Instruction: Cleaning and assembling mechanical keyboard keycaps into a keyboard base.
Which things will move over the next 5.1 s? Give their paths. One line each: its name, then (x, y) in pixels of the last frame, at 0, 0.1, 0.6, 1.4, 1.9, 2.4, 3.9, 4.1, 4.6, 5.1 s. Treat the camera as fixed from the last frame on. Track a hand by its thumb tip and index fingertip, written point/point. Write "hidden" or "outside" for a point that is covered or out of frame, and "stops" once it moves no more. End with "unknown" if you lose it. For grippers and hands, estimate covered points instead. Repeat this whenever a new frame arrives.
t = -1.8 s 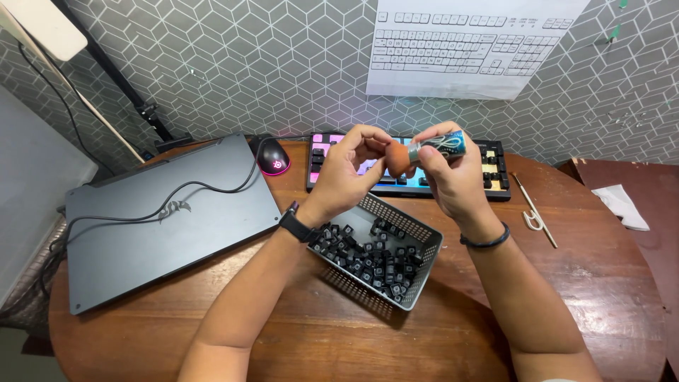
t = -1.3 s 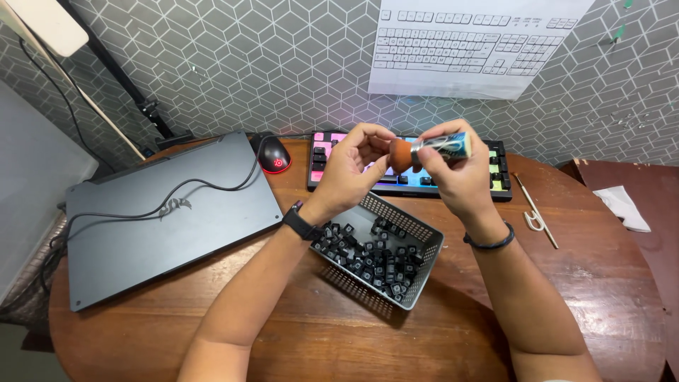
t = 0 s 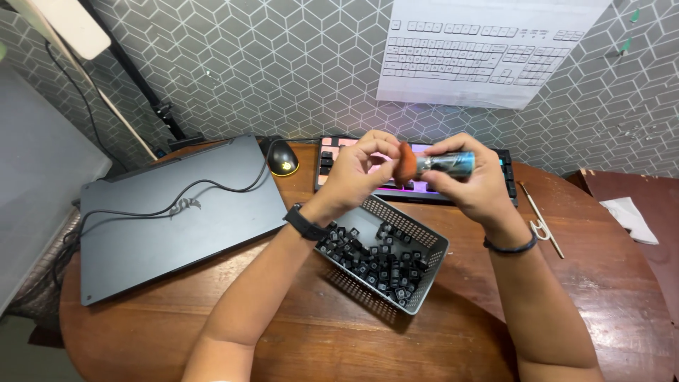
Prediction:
orange-bristled brush with blue handle: (435, 163) (435, 162) (433, 164) (441, 167) (419, 175) (430, 220) stops
black keycap: hidden hidden hidden hidden (403, 160) (391, 147) (415, 168) (416, 169) (415, 168) (418, 157)
left hand: (395, 164)/(399, 159) (399, 168)/(401, 160) (397, 170)/(397, 162) (394, 171)/(394, 165) (394, 164)/(395, 158) (387, 152)/(394, 131) (407, 175)/(411, 146) (407, 174)/(410, 146) (403, 171)/(412, 147) (327, 153)/(335, 146)
right hand: (426, 175)/(431, 155) (429, 165)/(431, 153) (429, 167)/(430, 156) (433, 171)/(442, 154) (412, 184)/(416, 170) (419, 218)/(427, 213) (420, 179)/(415, 160) (424, 179)/(418, 161) (420, 180)/(419, 162) (414, 164)/(415, 154)

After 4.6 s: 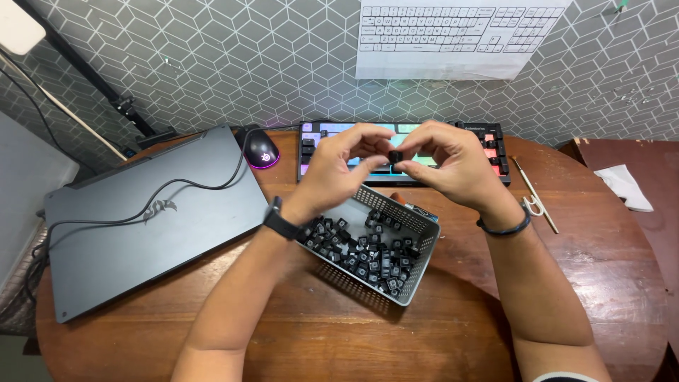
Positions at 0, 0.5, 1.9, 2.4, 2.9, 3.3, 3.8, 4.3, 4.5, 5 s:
orange-bristled brush with blue handle: (418, 210) (418, 210) (418, 210) (418, 210) (418, 210) (418, 210) (410, 202) (414, 141) (414, 117) (467, 100)
black keycap: (395, 156) (400, 142) (368, 129) (365, 131) (364, 135) (362, 137) (362, 137) (362, 137) (362, 137) hidden
left hand: (383, 160)/(390, 133) (305, 144)/(313, 136) (297, 151)/(307, 128) (299, 150)/(308, 131) (300, 152)/(308, 133) (306, 152)/(313, 139) (373, 233)/(361, 218) (367, 215)/(368, 216) (367, 219)/(365, 218) (374, 177)/(375, 169)
right hand: (402, 168)/(399, 149) (397, 149)/(397, 138) (371, 135)/(371, 127) (368, 138)/(368, 131) (368, 135)/(370, 135) (373, 140)/(376, 129) (397, 210)/(405, 197) (402, 144)/(398, 136) (409, 115)/(406, 93) (458, 114)/(477, 86)

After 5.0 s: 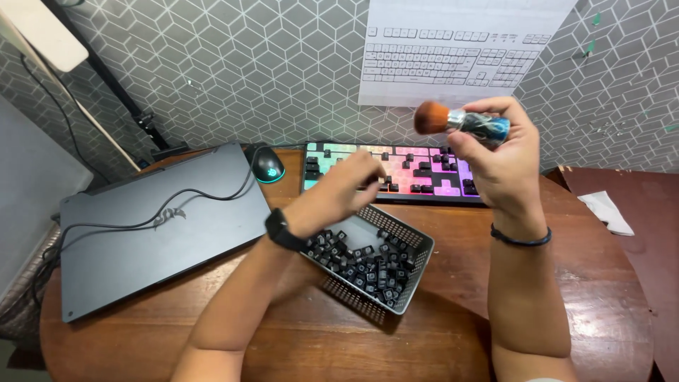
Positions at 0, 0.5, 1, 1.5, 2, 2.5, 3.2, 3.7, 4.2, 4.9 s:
orange-bristled brush with blue handle: (462, 122) (452, 148) (431, 160) (437, 158) (429, 149) (428, 151) (435, 146) (432, 145) (423, 150) (426, 151)
black keycap: (371, 180) (376, 165) (381, 171) (381, 160) (381, 159) (376, 157) (388, 164) (388, 162) hidden hidden
left hand: (376, 189)/(377, 181) (385, 177)/(377, 130) (391, 186)/(394, 141) (385, 168)/(388, 147) (386, 172)/(383, 125) (383, 169)/(389, 134) (385, 173)/(392, 143) (389, 171)/(388, 143) (378, 163)/(381, 134) (385, 171)/(384, 136)
right hand: (453, 134)/(470, 110) (451, 145)/(465, 136) (421, 162)/(440, 145) (428, 175)/(442, 147) (415, 156)/(438, 140) (426, 158)/(436, 138) (435, 143)/(441, 132) (440, 142)/(432, 129) (428, 154)/(424, 135) (422, 156)/(430, 139)

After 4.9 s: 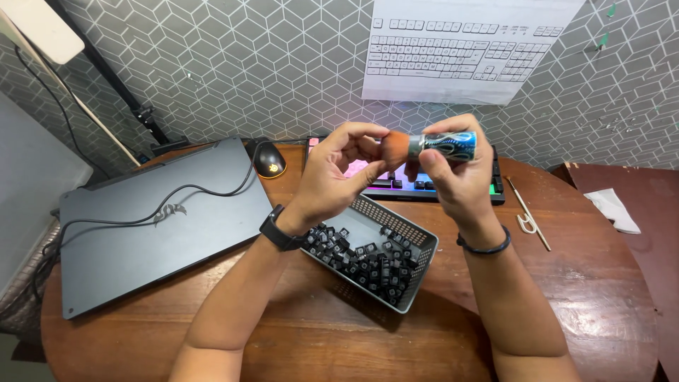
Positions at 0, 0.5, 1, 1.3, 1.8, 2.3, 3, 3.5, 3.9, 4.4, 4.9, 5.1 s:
orange-bristled brush with blue handle: (429, 146) (416, 157) (425, 147) (424, 147) (426, 145) (406, 168) (397, 211) stops
black keycap: hidden (374, 137) (376, 141) (374, 146) (378, 147) (358, 132) (370, 156) (367, 154) (371, 157) (362, 163) (354, 169) (354, 170)
left hand: (386, 166)/(385, 131) (371, 149)/(376, 127) (373, 150)/(373, 134) (379, 154)/(379, 139) (380, 157)/(376, 145) (358, 140)/(345, 136) (371, 165)/(367, 147) (375, 164)/(364, 148) (370, 169)/(362, 144) (324, 167)/(320, 162) (315, 163)/(322, 164) (315, 163)/(322, 163)
right hand: (424, 152)/(432, 134) (407, 167)/(417, 145) (424, 154)/(430, 134) (421, 150)/(425, 136) (425, 143)/(429, 133) (404, 178)/(411, 159) (393, 196)/(399, 192) (380, 162)/(375, 151) (377, 162)/(370, 149) (365, 170)/(361, 162) (355, 174)/(353, 170) (356, 175)/(353, 169)

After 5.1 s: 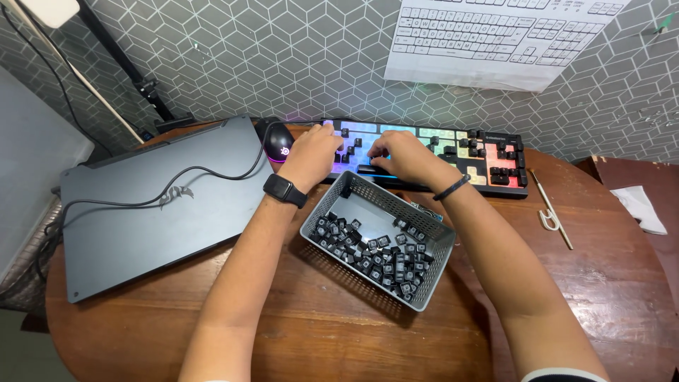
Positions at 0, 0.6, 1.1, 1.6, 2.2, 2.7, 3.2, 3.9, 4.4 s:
orange-bristled brush with blue handle: (425, 209) (425, 209) (425, 209) (425, 209) (425, 209) (425, 209) (425, 209) (422, 201) (447, 142)
black keycap: hidden hidden hidden hidden (379, 205) (373, 193) (384, 169) (379, 141) (382, 138)
left hand: (331, 149)/(338, 149) (329, 147)/(340, 144) (340, 147)/(340, 144) (341, 203)/(326, 190) (372, 157)/(387, 149) (379, 223)/(373, 183) (383, 182)/(385, 161) (385, 154)/(401, 130) (383, 150)/(383, 130)
right hand: (374, 163)/(371, 156) (375, 157)/(375, 152) (358, 252)/(350, 225) (368, 248)/(360, 239) (382, 211)/(375, 199) (380, 190)/(377, 184) (372, 238)/(370, 227) (432, 214)/(432, 198) (442, 155)/(442, 137)

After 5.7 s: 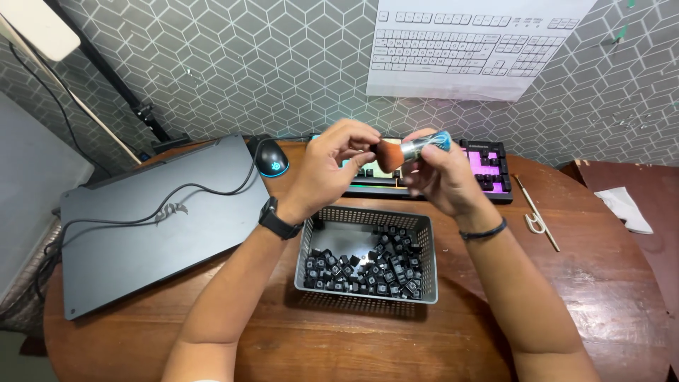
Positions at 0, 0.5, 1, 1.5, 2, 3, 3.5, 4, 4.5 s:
left hand: (374, 158)/(377, 141) (370, 155)/(376, 130) (371, 158)/(376, 131) (376, 164)/(375, 128) (370, 165)/(377, 133) (374, 170)/(382, 139) (370, 158)/(375, 136) (364, 143)/(372, 134) (369, 152)/(372, 127)
right hand: (426, 146)/(411, 141) (416, 148)/(412, 134) (403, 154)/(416, 132) (418, 150)/(421, 137) (410, 153)/(411, 142) (415, 154)/(411, 144) (422, 147)/(415, 136) (420, 143)/(406, 134) (404, 151)/(413, 130)

